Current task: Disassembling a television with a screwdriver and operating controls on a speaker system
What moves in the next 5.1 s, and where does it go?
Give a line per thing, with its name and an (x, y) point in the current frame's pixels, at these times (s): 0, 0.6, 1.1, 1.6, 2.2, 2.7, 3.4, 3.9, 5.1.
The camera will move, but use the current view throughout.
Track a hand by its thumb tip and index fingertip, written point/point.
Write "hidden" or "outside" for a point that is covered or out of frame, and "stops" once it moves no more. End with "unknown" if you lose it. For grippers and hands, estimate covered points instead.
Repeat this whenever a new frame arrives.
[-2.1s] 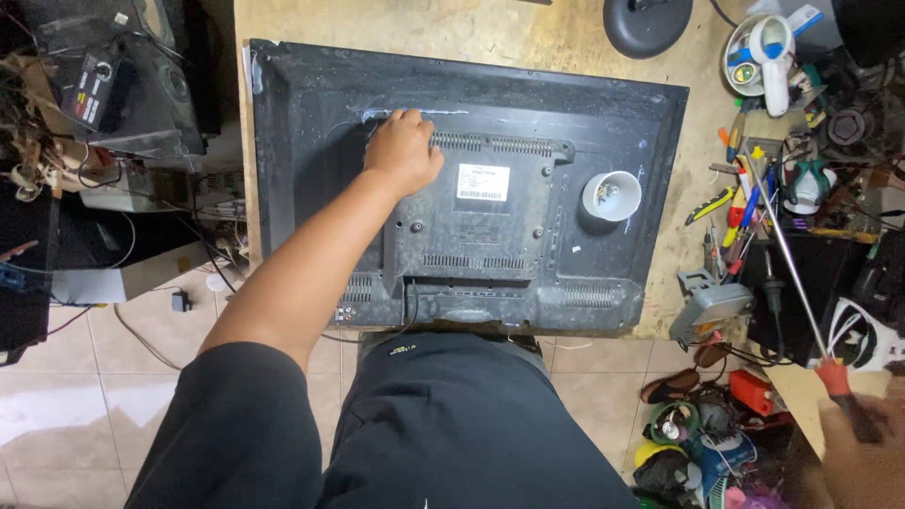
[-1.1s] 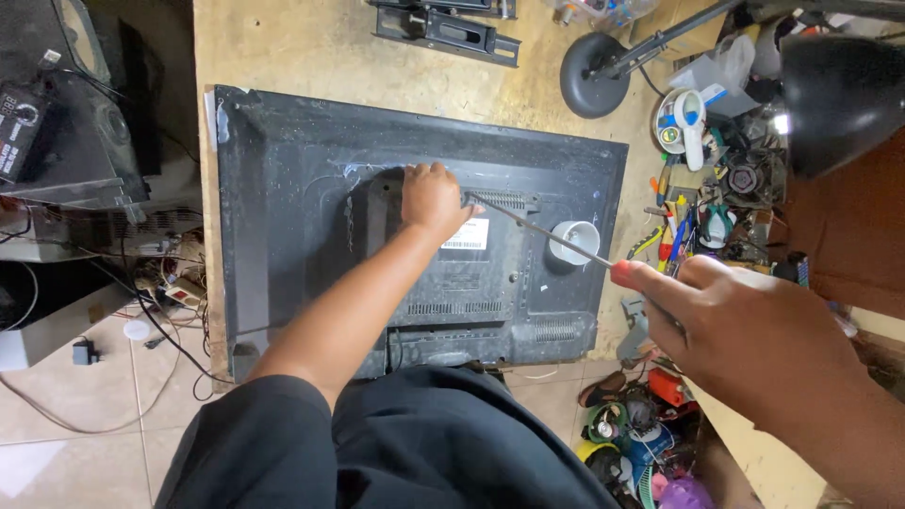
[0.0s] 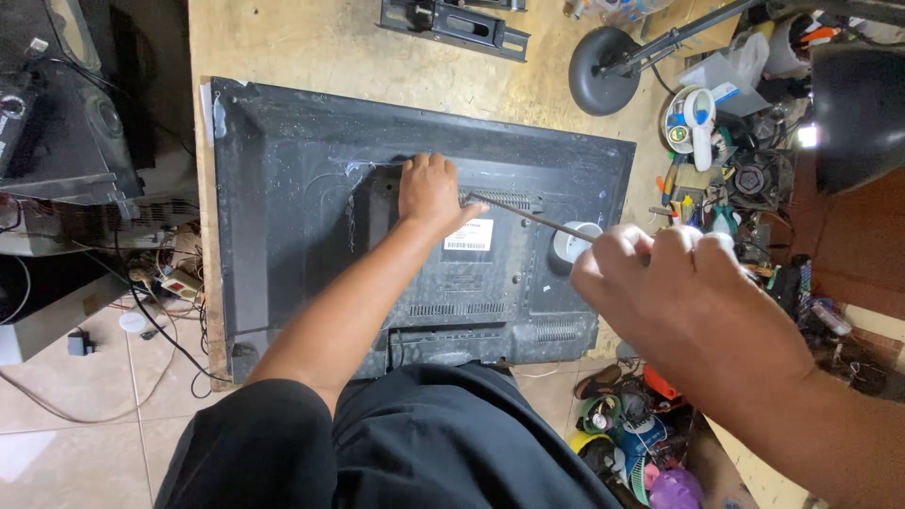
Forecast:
long screwdriver with red and black handle: (594, 240) (662, 247) (643, 234) (616, 224) (613, 237) (618, 230) (645, 257) (648, 328) (592, 420)
left hand: (490, 206)/(446, 173) (484, 207)/(450, 178) (481, 217)/(459, 186) (479, 226)/(458, 180) (481, 221)/(454, 175) (479, 218)/(454, 175) (480, 225)/(458, 184) (478, 219)/(460, 184) (481, 214)/(456, 180)
right hand: (647, 269)/(611, 257) (612, 245)/(604, 220) (589, 248)/(588, 243) (568, 247)/(561, 243) (557, 252)/(558, 238) (561, 244)/(560, 238) (587, 253)/(573, 246) (651, 339)/(662, 349) (593, 429)/(592, 425)

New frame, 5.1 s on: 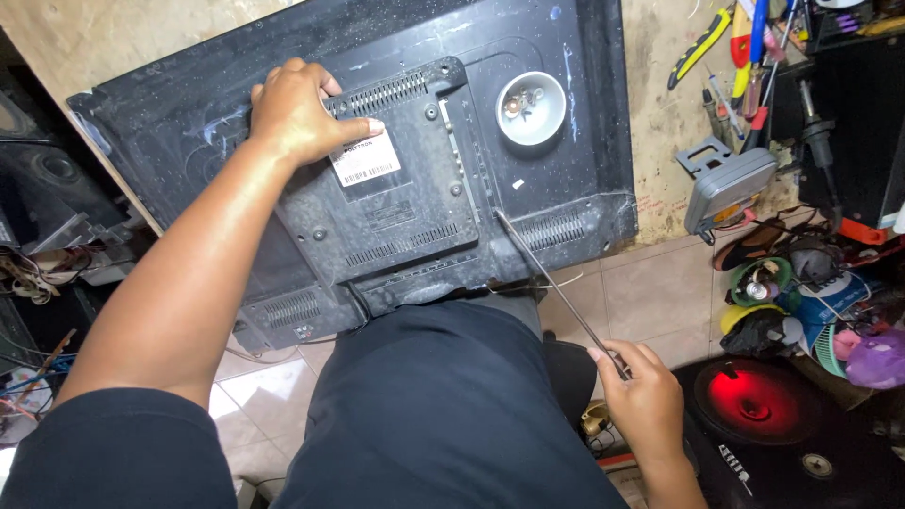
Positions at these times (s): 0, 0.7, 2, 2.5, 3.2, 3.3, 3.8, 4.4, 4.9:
long screwdriver with red and black handle: (597, 342) (583, 340) (558, 404) (550, 420) (739, 401) (730, 369) (772, 260) (902, 315) outside
left hand: (378, 130)/(336, 99) (438, 251)/(428, 196) (410, 325)/(420, 312) (561, 468)/(582, 444) (749, 416)/(731, 396) (744, 384)/(720, 364) (784, 267)/(757, 258) outside/(881, 310) outside
right hand: (595, 354)/(599, 348) (584, 353)/(588, 345) (608, 452)/(598, 403) (569, 469)/(574, 426) (677, 419)/(667, 409) (688, 422)/(676, 416) outside outside outside

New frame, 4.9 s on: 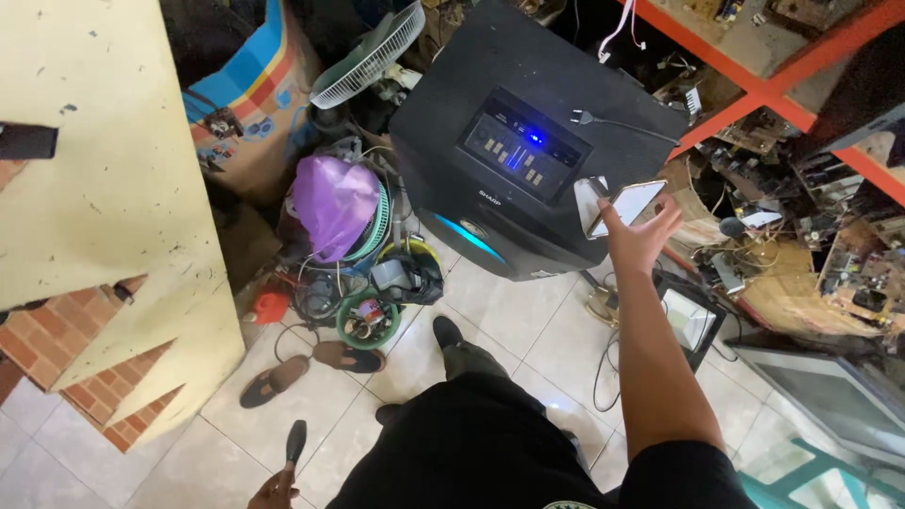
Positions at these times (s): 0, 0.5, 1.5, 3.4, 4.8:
long screwdriver with red and black handle: (288, 468) (292, 476) (290, 480) outside (345, 502)
left hand: (290, 463)/(295, 480) (293, 468)/(303, 489) (293, 475)/(304, 495) (298, 508)/outside (343, 497)/outside
right hand: (604, 204)/(652, 201) (607, 202)/(653, 199) (605, 201)/(652, 196) (503, 157)/(510, 147) (507, 161)/(511, 148)

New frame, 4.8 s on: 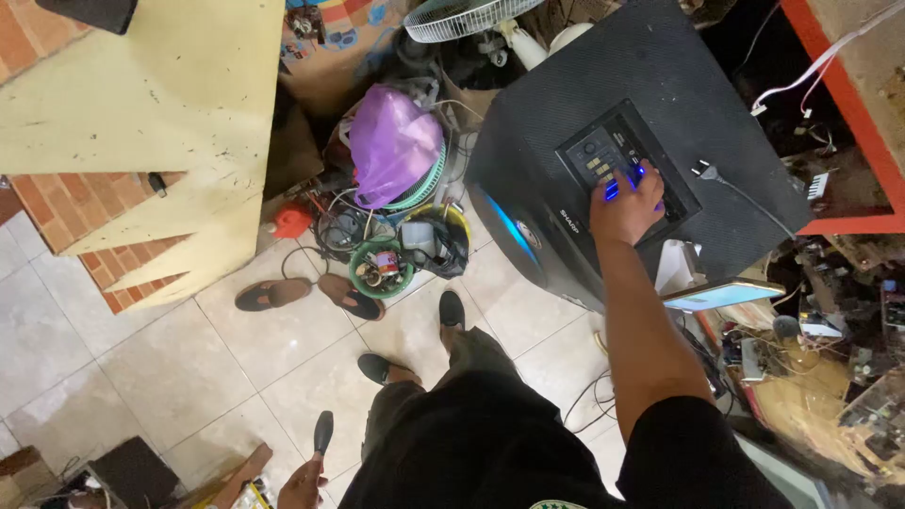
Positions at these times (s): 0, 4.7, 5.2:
right hand: (602, 188)/(612, 174) (599, 169)/(616, 156) (601, 173)/(618, 171)

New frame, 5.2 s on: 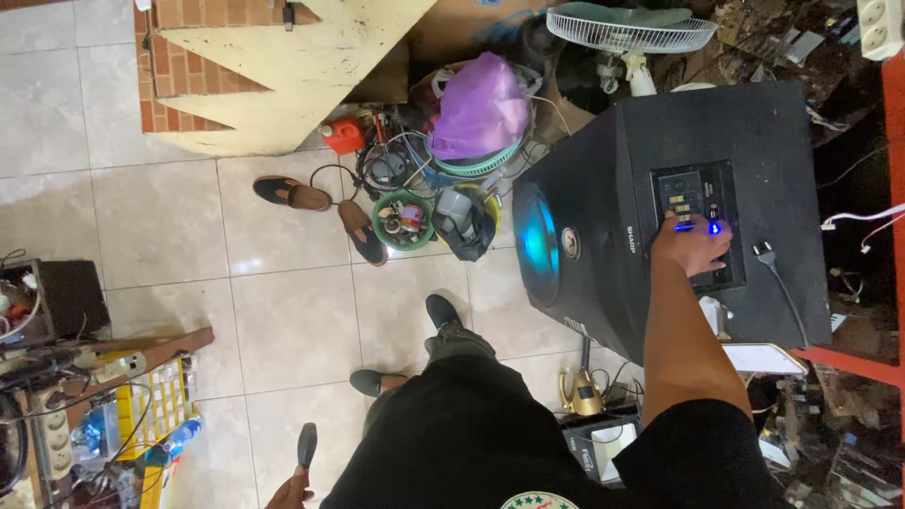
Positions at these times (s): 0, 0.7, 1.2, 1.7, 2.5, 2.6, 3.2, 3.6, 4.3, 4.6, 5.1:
long screwdriver with red and black handle: hidden (322, 454) outside outside outside outside outside outside outside outside outside
right hand: (671, 215)/(686, 221) (523, 255)/(534, 232) outside outside outside outside outside outside outside outside outside

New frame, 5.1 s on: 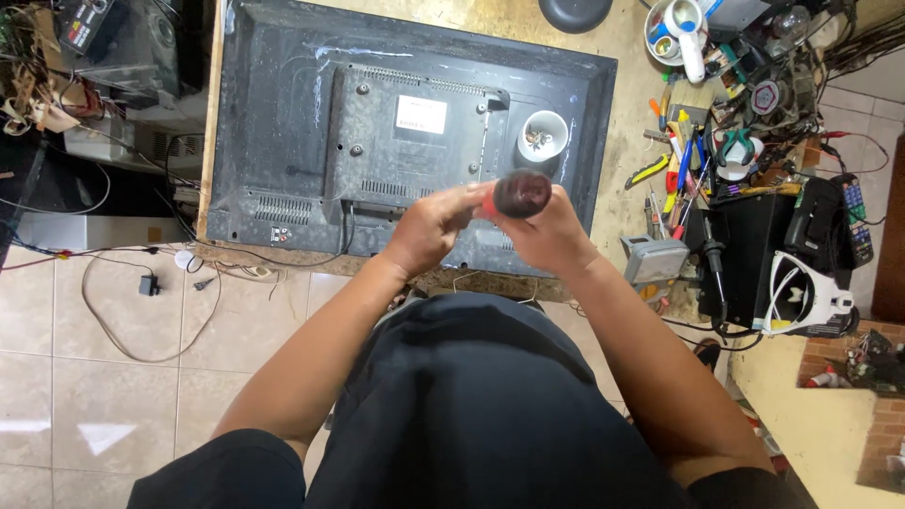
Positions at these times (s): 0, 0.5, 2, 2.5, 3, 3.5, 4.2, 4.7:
long screwdriver with red and black handle: (495, 199) (501, 199) (584, 244) (818, 247) (658, 263) (502, 260) (447, 250) (339, 175)
left hand: (469, 210)/(483, 197) (482, 210)/(479, 206) (459, 216)/(461, 212) (528, 159)/(527, 151) (563, 234)/(571, 214) (422, 220)/(419, 198) (395, 223)/(397, 199) (340, 204)/(366, 171)
right hand: (470, 203)/(469, 209) (469, 213)/(482, 204) (540, 228)/(532, 210) (754, 233)/(764, 218) (642, 247)/(631, 233) (519, 305)/(563, 262) (440, 292)/(474, 253) (312, 193)/(298, 171)

